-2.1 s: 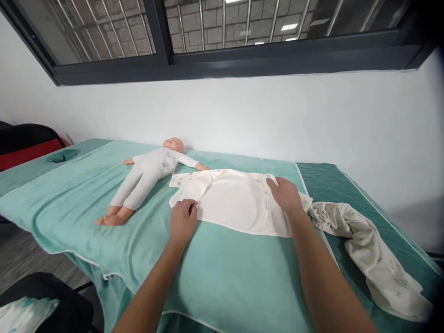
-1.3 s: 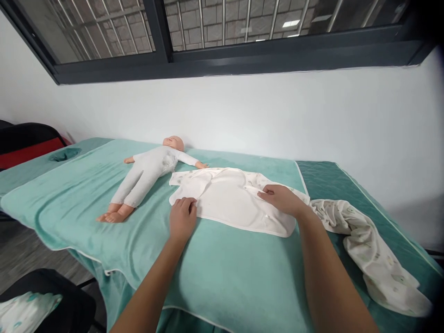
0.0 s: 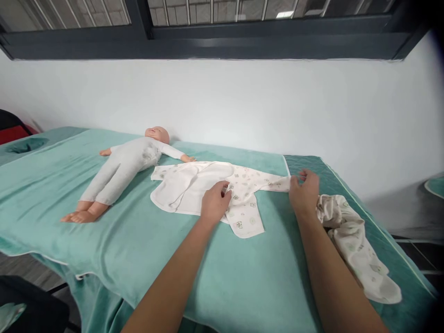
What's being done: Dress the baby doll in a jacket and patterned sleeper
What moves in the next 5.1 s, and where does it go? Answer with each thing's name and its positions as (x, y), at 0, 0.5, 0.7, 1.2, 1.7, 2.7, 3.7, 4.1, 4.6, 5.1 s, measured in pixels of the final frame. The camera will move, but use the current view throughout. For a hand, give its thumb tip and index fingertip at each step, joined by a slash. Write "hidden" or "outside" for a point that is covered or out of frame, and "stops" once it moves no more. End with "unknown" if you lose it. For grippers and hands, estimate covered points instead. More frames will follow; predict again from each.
baby doll with white cloth body: (128, 159) (128, 159) (128, 159) (128, 159) (128, 159) (128, 159) (207, 181) (214, 182) (221, 184) (219, 189)
white printed baby jacket: (215, 188) (214, 188) (213, 189) (214, 189) (216, 192) (210, 192) (210, 192) (210, 192) (198, 195) (200, 197)
left hand: (228, 192)/(229, 185) (243, 203)/(243, 190) (238, 208)/(236, 198) (244, 213)/(241, 204) (288, 237)/(286, 231) (99, 172)/(101, 169) (189, 182)/(201, 177) (193, 177)/(203, 183) (191, 182)/(196, 181) (176, 171)/(178, 170)
right hand: (293, 176)/(300, 167) (235, 181)/(239, 180) (234, 186)/(238, 186) (245, 180)/(250, 183) (265, 173)/(267, 171) (170, 155)/(178, 150) (221, 140)/(233, 137) (223, 147)/(232, 143) (183, 173)/(185, 167) (174, 171)/(180, 167)

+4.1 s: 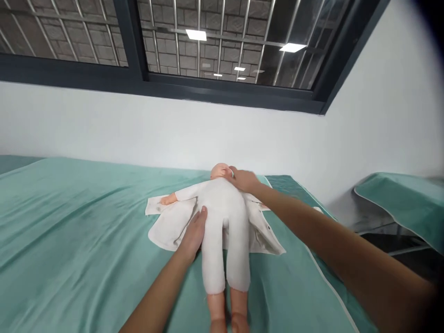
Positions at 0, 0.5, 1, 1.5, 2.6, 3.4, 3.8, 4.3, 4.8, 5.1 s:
baby doll with white cloth body: (224, 209) (226, 209) (230, 216) (234, 216) (228, 210) (218, 211) stops
white printed baby jacket: (216, 220) (201, 225) (204, 226) (203, 225) (219, 216) (217, 210) (219, 208) (219, 207) (223, 206) (220, 207)
left hand: (206, 206)/(212, 211) (196, 212)/(199, 210) (178, 202)/(180, 200) (172, 200)/(170, 199) (180, 203)/(182, 202) (204, 179)/(202, 182) (218, 189)/(217, 191) (215, 230)/(208, 216) (216, 231)/(217, 230) (218, 191)/(216, 185)
right hand: (225, 174)/(230, 170) (185, 203)/(185, 196) (181, 202)/(184, 197) (188, 203)/(197, 199) (248, 195)/(245, 194) (239, 198)/(238, 187) (237, 201)/(233, 189) stops

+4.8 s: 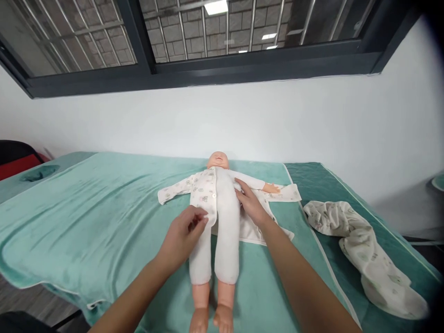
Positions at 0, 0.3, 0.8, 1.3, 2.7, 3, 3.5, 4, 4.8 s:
white printed baby jacket: (214, 195) (216, 196) (219, 187) (232, 201) (220, 194) (214, 197) stops
left hand: (205, 218)/(209, 217) (217, 180)/(217, 174) (260, 187)/(266, 183) (248, 180)/(254, 177) (222, 169)/(224, 169) (198, 185)/(196, 182) (186, 232)/(188, 223) (186, 227)/(189, 226) (183, 233)/(185, 230)
right hand: (235, 188)/(234, 179) (235, 189)/(233, 178) (234, 195)/(228, 187) (261, 196)/(269, 201) (247, 211)/(232, 185) (245, 198)/(236, 188) (241, 210)/(241, 207) (242, 230)/(243, 216) (240, 232)/(237, 212)

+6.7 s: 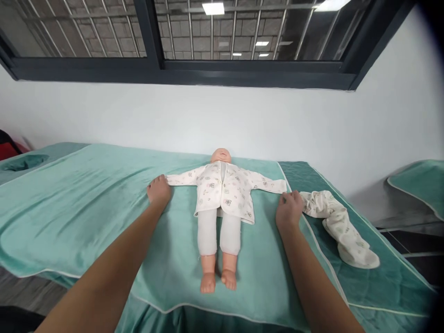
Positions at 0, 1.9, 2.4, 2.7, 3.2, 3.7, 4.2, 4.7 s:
white printed baby jacket: (222, 189) (222, 179) stops
white patterned sleeper pants: (337, 223) (337, 223) (337, 223) (337, 223) (316, 220) (220, 246) (171, 318) (187, 272)
left hand: (164, 182)/(165, 178) (176, 176)/(169, 171) (182, 198)/(181, 192) (186, 204)/(190, 201) (195, 221)/(201, 217) (218, 203)/(229, 191) (200, 257)/(223, 222) (199, 213)/(218, 196)
right hand: (285, 193)/(292, 192) (272, 181)/(274, 177) (281, 228)/(285, 218) (296, 217)/(296, 202) (291, 196)/(287, 192) (236, 195)/(231, 174) (214, 172)/(240, 196) (199, 206)/(204, 210)

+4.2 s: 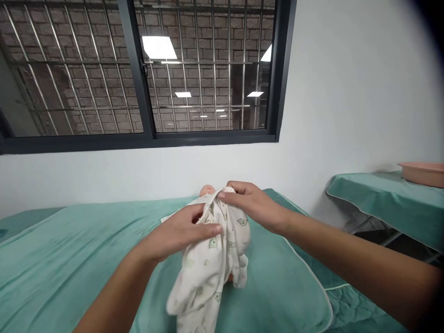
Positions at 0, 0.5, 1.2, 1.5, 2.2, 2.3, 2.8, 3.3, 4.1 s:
white patterned sleeper pants: (214, 250) (213, 244) (213, 249) (212, 257) (226, 272) (226, 268) (229, 287) (229, 279) (219, 246)
left hand: (220, 226)/(224, 219) (213, 217)/(219, 213) (220, 235)/(225, 223) (211, 222)/(216, 215) (217, 232)/(222, 226) (224, 236)/(228, 230) (232, 258)/(233, 258) (236, 269)/(241, 252) (213, 226)/(212, 219)
right hand: (220, 193)/(229, 203) (215, 209)/(214, 218) (221, 203)/(211, 206) (214, 239)/(205, 241) (224, 245)/(214, 243) (228, 232)/(220, 228) (235, 258)/(231, 254) (242, 250)/(238, 243) (235, 228)/(235, 226)

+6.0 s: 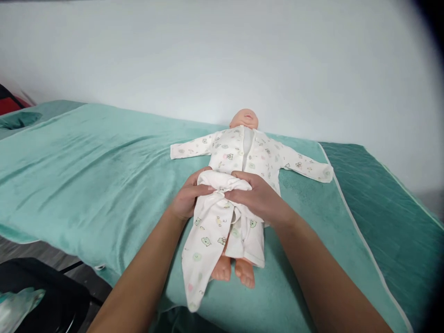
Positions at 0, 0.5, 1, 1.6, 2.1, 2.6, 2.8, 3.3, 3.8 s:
white patterned sleeper pants: (222, 220) (225, 219) (220, 227) (229, 225) (223, 251) (250, 295) (242, 283) (236, 265) (223, 234)
left hand: (217, 189)/(211, 183) (225, 202)/(229, 185) (215, 179)/(220, 181) (228, 200)/(228, 188) (215, 228)/(219, 212) (237, 308)/(238, 289) (214, 293)/(213, 288) (219, 254)/(215, 249) (206, 195)/(202, 198)
right hand: (225, 193)/(230, 193) (238, 179)/(242, 178) (218, 206)/(213, 197) (225, 189)/(222, 188) (224, 215)/(221, 207) (237, 228)/(233, 222) (234, 232)/(233, 224) (233, 223)/(238, 225) (234, 210)/(235, 209)

